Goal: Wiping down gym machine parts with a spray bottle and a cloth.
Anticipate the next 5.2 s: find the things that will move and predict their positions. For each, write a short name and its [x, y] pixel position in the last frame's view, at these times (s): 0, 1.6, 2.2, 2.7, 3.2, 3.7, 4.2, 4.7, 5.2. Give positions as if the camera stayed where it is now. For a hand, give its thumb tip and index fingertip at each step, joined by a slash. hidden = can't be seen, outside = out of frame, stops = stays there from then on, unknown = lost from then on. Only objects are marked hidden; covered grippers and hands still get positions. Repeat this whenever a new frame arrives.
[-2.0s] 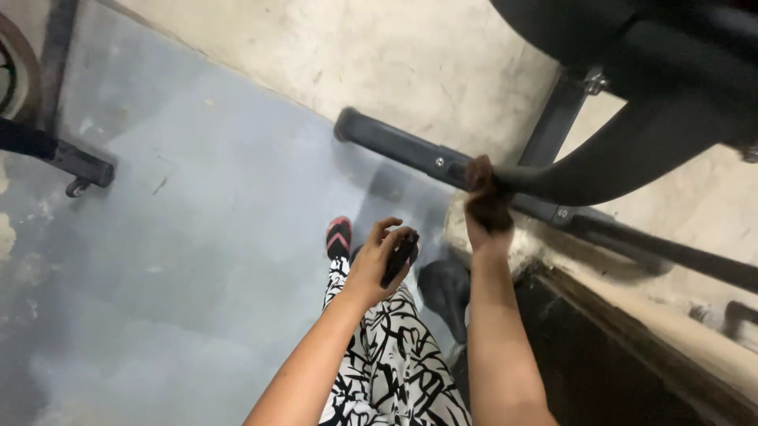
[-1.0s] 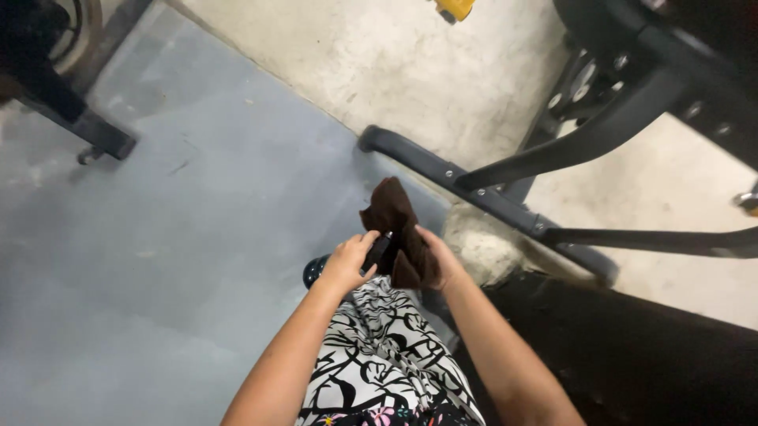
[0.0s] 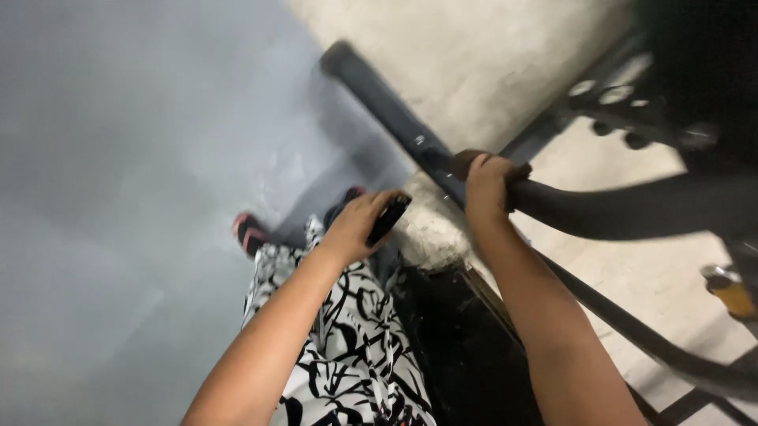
dark spray bottle: [365, 217] [357, 143] [358, 148] [373, 154] [376, 163] [394, 180] [392, 179] [386, 168] [375, 162]
brown cloth: [483, 169] hidden [414, 127] [414, 132] [399, 142] [450, 206] [468, 192] [411, 176] [409, 147]
left hand: [389, 232]/[398, 193] [374, 155]/[377, 126] [371, 167]/[382, 135] [383, 172]/[394, 140] [387, 181]/[400, 151] [405, 198]/[420, 169] [402, 200]/[420, 167] [399, 185]/[412, 155] [385, 178]/[399, 146]

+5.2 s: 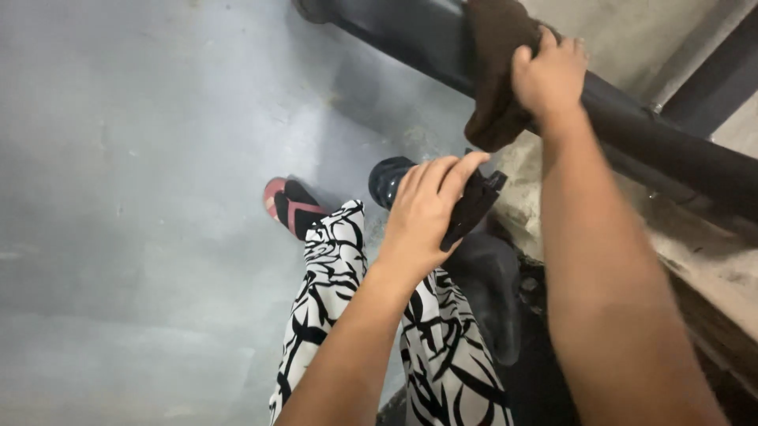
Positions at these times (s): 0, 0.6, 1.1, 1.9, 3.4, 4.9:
dark spray bottle: [431, 196] [355, 331] hidden hidden hidden hidden
brown cloth: [502, 69] [441, 233] outside hidden hidden outside
left hand: [460, 220]/[482, 153] [386, 333]/[375, 269] unknown
right hand: [521, 58]/[546, 29] [453, 240]/[444, 229] outside unknown

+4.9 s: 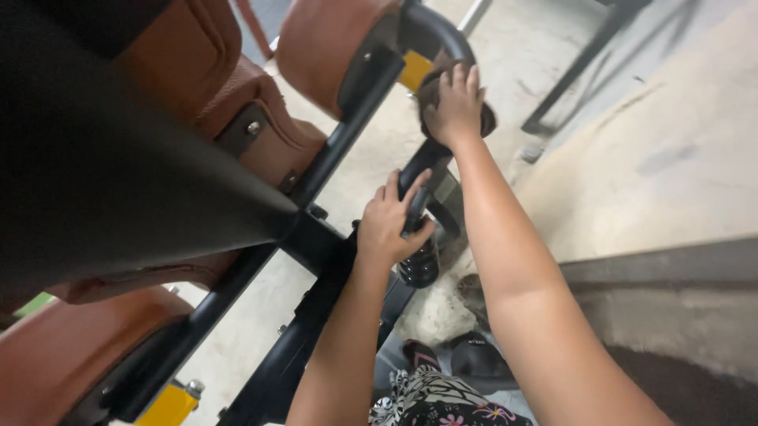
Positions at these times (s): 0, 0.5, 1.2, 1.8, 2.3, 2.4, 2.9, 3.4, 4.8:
dark spray bottle: [417, 246] [412, 262] [416, 251] [417, 251] [417, 258] [416, 261] [407, 350] outside outside
brown cloth: [454, 104] [447, 170] [456, 246] [449, 241] [460, 245] [455, 249] [431, 314] [400, 419] outside
left hand: [430, 224]/[428, 166] [428, 229]/[420, 181] [432, 221]/[430, 166] [431, 224]/[428, 166] [432, 223]/[435, 169] [431, 227]/[436, 175] [421, 345]/[409, 310] outside outside
right hand: [443, 101]/[452, 68] [446, 228]/[448, 193] [462, 215]/[440, 214] [426, 225]/[423, 208] [456, 236]/[435, 222] [463, 245]/[443, 232] [455, 306]/[432, 305] [414, 417]/[402, 423] outside

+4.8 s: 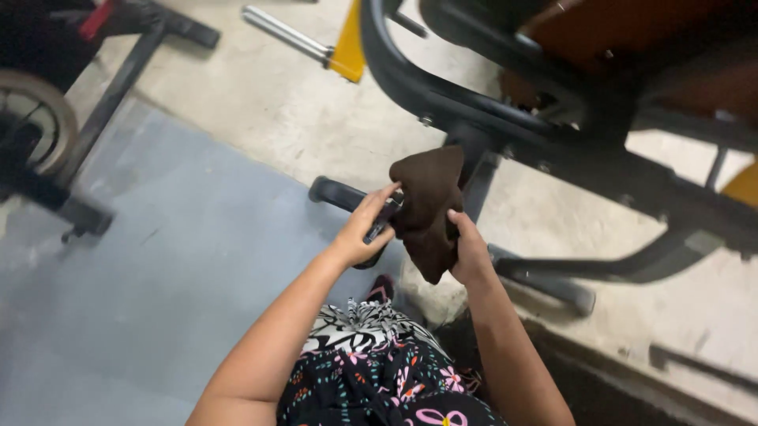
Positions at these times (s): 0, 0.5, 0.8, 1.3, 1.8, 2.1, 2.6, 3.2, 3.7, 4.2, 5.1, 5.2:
dark spray bottle: [375, 234] [337, 182] [323, 147] [292, 94] [308, 84] [318, 89] [288, 149] [197, 193] [82, 227] [42, 185] outside outside
brown cloth: [429, 207] [430, 43] [393, 57] outside outside outside [312, 94] [252, 125] [122, 184] [71, 140] outside outside
left hand: [392, 232]/[397, 187] [347, 189]/[347, 130] [336, 156]/[339, 100] [301, 107]/[312, 48] [315, 97]/[328, 42] [331, 95]/[334, 44] [297, 126]/[278, 95] [204, 166]/[194, 140] [99, 218]/[95, 187] [62, 177]/[52, 156] outside outside
right hand: [454, 214]/[434, 210] [403, 94]/[414, 66] [388, 99]/[396, 49] [366, 29]/outside outside [349, 16]/outside [332, 66]/[309, 69] [263, 108]/[239, 114] [136, 147]/[120, 157] [59, 136]/[86, 113] outside outside

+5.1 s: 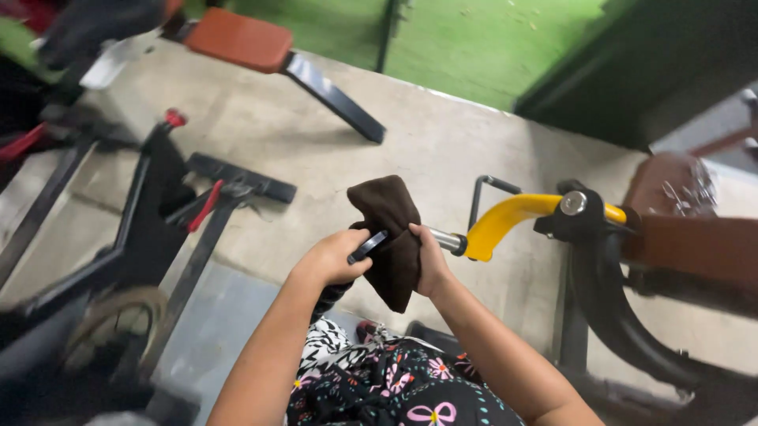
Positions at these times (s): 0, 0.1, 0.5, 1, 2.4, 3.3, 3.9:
dark spray bottle: [346, 272] [350, 253] [317, 178] [327, 135] [498, 62] [627, 85] [752, 132]
brown cloth: [388, 237] [395, 226] [373, 167] [373, 139] [526, 91] [618, 241] [598, 314]
left hand: [368, 262]/[362, 249] [373, 245]/[370, 231] [336, 182]/[354, 164] [339, 142]/[354, 137] [494, 70]/[524, 76] [616, 88]/[640, 109] [737, 146]/outside
right hand: [410, 227]/[385, 233] [419, 217]/[393, 220] [392, 167]/[368, 159] [388, 148]/[371, 141] [525, 101]/[524, 91] [607, 226]/[617, 255] [611, 293]/[617, 311]

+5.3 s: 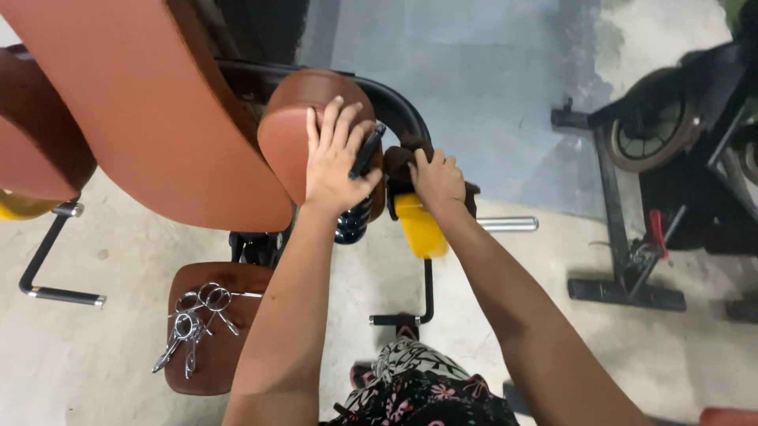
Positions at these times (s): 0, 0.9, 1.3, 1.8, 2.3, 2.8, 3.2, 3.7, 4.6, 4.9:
dark spray bottle: [356, 195] [354, 194] [330, 205] [270, 186] [277, 185] [279, 179] [278, 183] [273, 189] [198, 252] [185, 264]
brown cloth: [424, 172] [430, 183] [423, 220] [414, 182] [307, 78] [304, 75] [342, 72] [395, 180] [278, 128] [304, 158]
left hand: [376, 173]/[372, 125] [374, 168]/[370, 130] [355, 187]/[360, 143] [300, 172]/[283, 88] [298, 174]/[290, 99] [298, 171]/[295, 97] [293, 167]/[294, 97] [293, 172]/[306, 149] [208, 241]/[210, 211] [199, 250]/[200, 218]
right hand: [411, 166]/[422, 157] [405, 203]/[400, 184] [408, 239]/[412, 224] [429, 176]/[431, 166] [291, 75]/[313, 58] [293, 57]/[305, 69] [354, 84]/[356, 70] [406, 154]/[391, 158] [265, 166]/[270, 143] [304, 185]/[304, 170]

